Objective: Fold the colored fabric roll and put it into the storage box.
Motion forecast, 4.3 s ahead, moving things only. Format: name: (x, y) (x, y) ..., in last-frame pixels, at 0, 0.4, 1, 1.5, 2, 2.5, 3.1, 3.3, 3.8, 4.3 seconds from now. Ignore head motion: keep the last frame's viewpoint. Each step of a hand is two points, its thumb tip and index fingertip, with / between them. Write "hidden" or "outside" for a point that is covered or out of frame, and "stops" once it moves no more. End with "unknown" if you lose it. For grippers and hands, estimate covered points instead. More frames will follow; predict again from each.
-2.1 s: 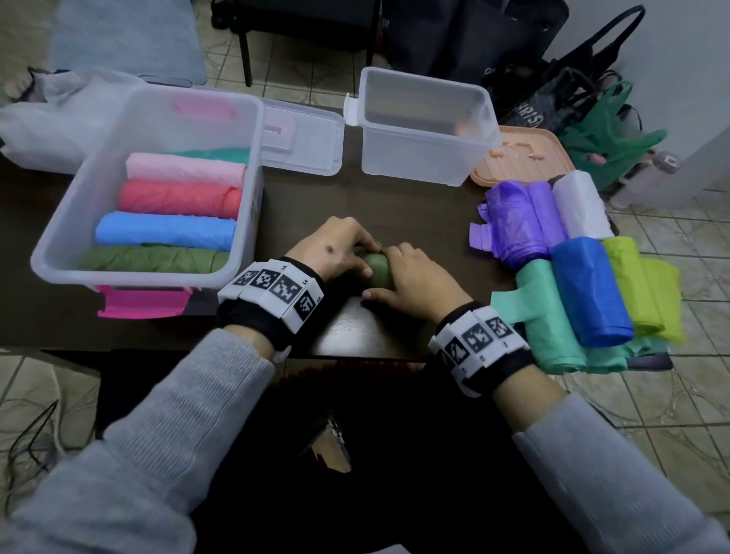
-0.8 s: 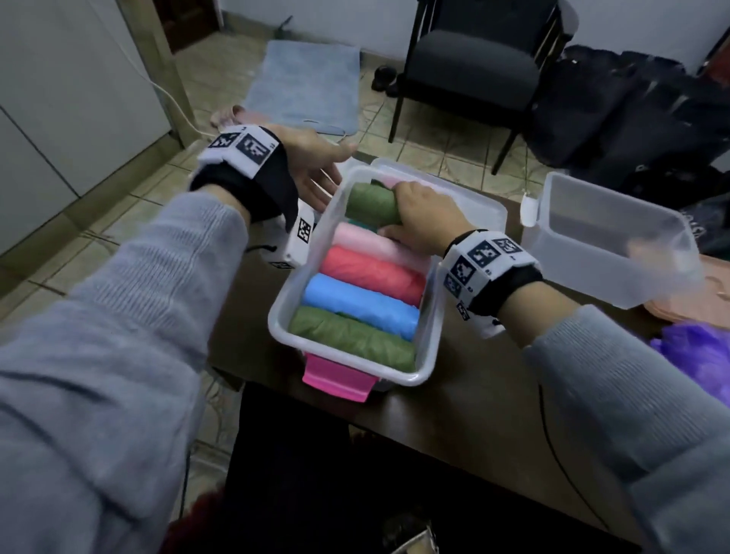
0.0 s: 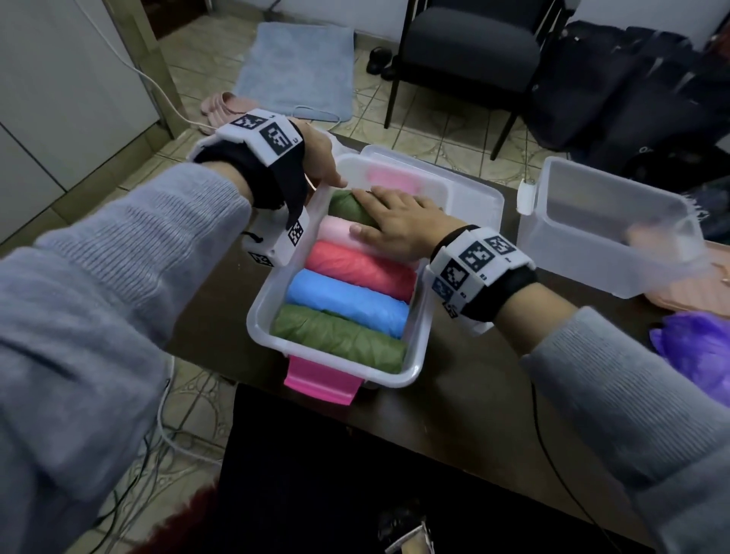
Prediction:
olive green roll: (363, 211) (378, 212) stops
dark blue roll: outside outside outside outside outside outside (570, 379) (539, 384) (534, 385) (523, 387)
left hand: (344, 186)/(316, 187) (338, 191)/(318, 196) (387, 204)/(350, 186) (603, 415)/(578, 352) (543, 419)/(524, 364) (539, 417)/(524, 363) (481, 347)/(465, 316) (488, 331)/(456, 315) (541, 338)/(530, 320) (527, 370)/(532, 338)
right hand: (352, 223)/(355, 185) (410, 194)/(422, 162) (461, 251)/(464, 240) outside outside outside (518, 399)/(535, 358) (503, 424)/(511, 363) (515, 444)/(502, 389) (517, 444)/(503, 390)

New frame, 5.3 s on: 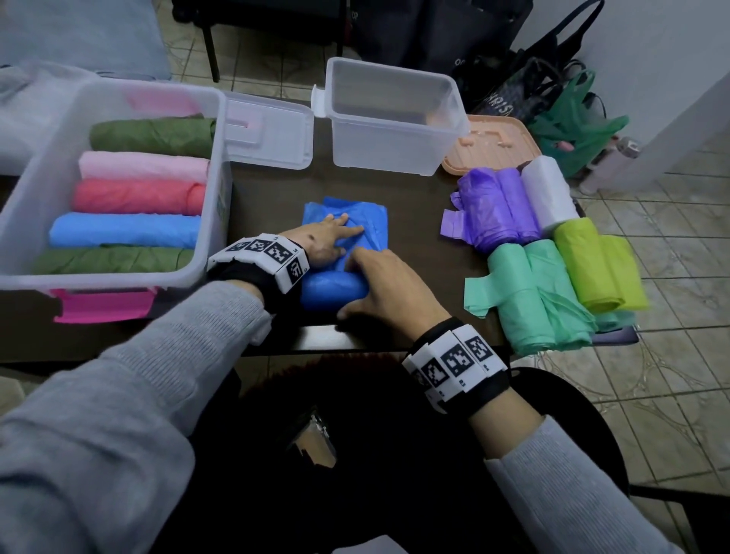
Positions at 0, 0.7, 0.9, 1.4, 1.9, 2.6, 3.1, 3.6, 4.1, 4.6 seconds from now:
dark blue roll: (342, 265) (343, 248) (348, 246) (347, 245) (348, 260) (349, 260) (341, 243) (83, 126) (106, 157) (113, 160)
left hand: (346, 249)/(359, 222) (339, 238)/(328, 255) (340, 235)/(328, 253) (348, 260)/(346, 234) (352, 250)/(347, 238) (348, 238)/(351, 240) (335, 198)/(337, 177) (17, 81)/(37, 127) (84, 144)/(68, 178) (87, 144)/(61, 172)
right hand: (336, 310)/(346, 269) (338, 251)/(350, 241) (339, 288)/(354, 245) (351, 280)/(357, 245) (348, 289)/(359, 247) (337, 294)/(360, 253) (319, 257)/(345, 246) (100, 165)/(125, 124) (112, 179)/(136, 133) (97, 154)/(132, 131)

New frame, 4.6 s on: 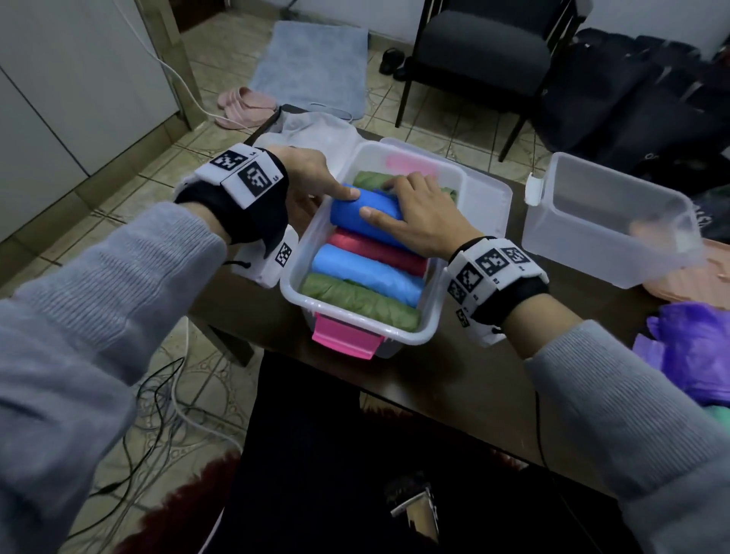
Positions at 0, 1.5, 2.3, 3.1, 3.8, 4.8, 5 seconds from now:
lime green roll: hidden outside (722, 359) (548, 364) (574, 351) (527, 360) (524, 362)
left hand: (363, 198)/(329, 209) (546, 393)/(529, 344) (544, 392)/(528, 343) (522, 326)/(496, 323) (572, 291)/(562, 284) (522, 350)/(532, 323) (520, 353)/(533, 324)
right hand: (365, 207)/(385, 189) outside (679, 369)/outside (514, 412)/(515, 362) (520, 414)/(507, 373) (509, 425)/(497, 380) (502, 430)/(500, 375)

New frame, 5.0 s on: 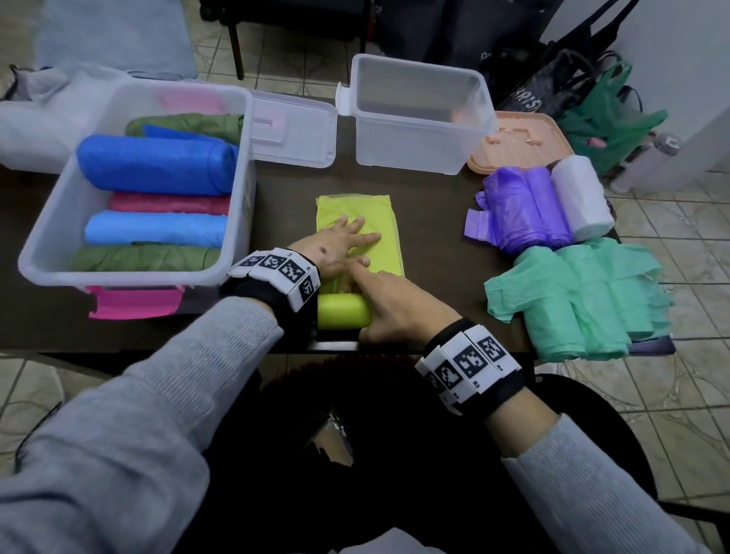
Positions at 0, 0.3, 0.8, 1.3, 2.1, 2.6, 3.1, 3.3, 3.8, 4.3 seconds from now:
lime green roll: (356, 265) (355, 265) (356, 261) (355, 253) (363, 241) (362, 228) (363, 251) (363, 274) (359, 272) (360, 267)
left hand: (368, 260)/(378, 231) (369, 260)/(378, 231) (364, 266)/(361, 269) (359, 259)/(356, 264) (349, 282)/(357, 238) (364, 271)/(347, 230) (343, 283)/(355, 247) (339, 305)/(353, 270) (346, 283)/(355, 255) (348, 279)/(357, 246)
right hand: (359, 334)/(348, 286) (356, 330)/(347, 289) (356, 306)/(360, 279) (358, 286)/(370, 261) (376, 264)/(372, 234) (378, 241)/(371, 230) (370, 276)/(372, 255) (366, 301)/(371, 278) (360, 291)/(362, 258) (353, 307)/(358, 249)

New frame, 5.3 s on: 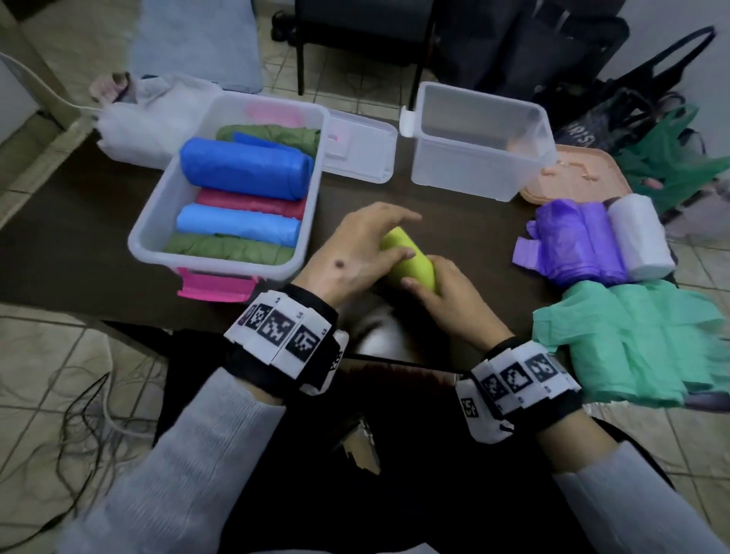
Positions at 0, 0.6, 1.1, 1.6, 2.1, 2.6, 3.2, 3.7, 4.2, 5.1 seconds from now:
lime green roll: (409, 260) (200, 179) (204, 217) (200, 216) (230, 220) stops
white roll: (641, 236) (641, 236) (641, 236) (641, 236) (641, 236) (641, 236) (640, 222) (639, 222) (582, 180) (423, 266)
left hand: (409, 251)/(418, 216) (133, 178)/(167, 192) (180, 174)/(195, 196) (186, 184)/(187, 186) (182, 155)/(153, 128) (470, 293)/(452, 258) (473, 314)/(452, 280) (474, 316)/(452, 279) (473, 316)/(452, 281) (393, 256)/(383, 231)
right hand: (402, 279)/(416, 260) (216, 208)/(231, 151) (207, 228)/(226, 198) (207, 226)/(224, 194) (310, 168)/(316, 146) (582, 205)/(607, 187) (624, 251)/(666, 243) (635, 246)/(646, 251) (582, 191)/(613, 183) (426, 235)/(434, 262)

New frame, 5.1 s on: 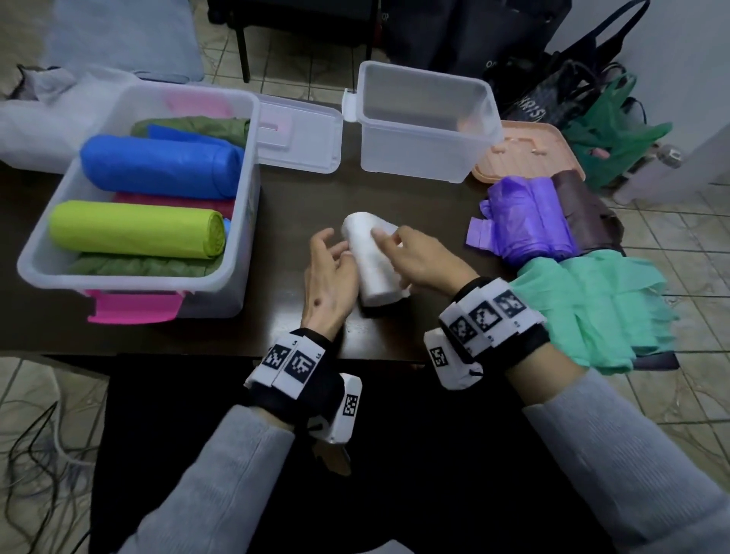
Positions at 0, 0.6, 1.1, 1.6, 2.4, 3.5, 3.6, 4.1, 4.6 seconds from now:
white roll: (374, 258) (373, 256) (351, 262) (352, 265) (353, 276) (357, 283) (357, 283) (355, 276) (359, 268)
left hand: (341, 250)/(330, 225) (387, 300)/(395, 274) (313, 179)/(299, 157) (359, 250)/(357, 224) (375, 272)/(377, 231) (360, 283)/(346, 289) (358, 285)/(344, 294) (353, 275)/(339, 275) (345, 265)/(347, 265)
right hand: (373, 226)/(386, 252) (427, 206)/(414, 233) (392, 250)/(351, 229) (379, 309)/(354, 269) (368, 328)/(334, 291) (346, 343)/(361, 313) (347, 343)/(360, 310) (343, 325)/(363, 287) (375, 303)/(367, 290)

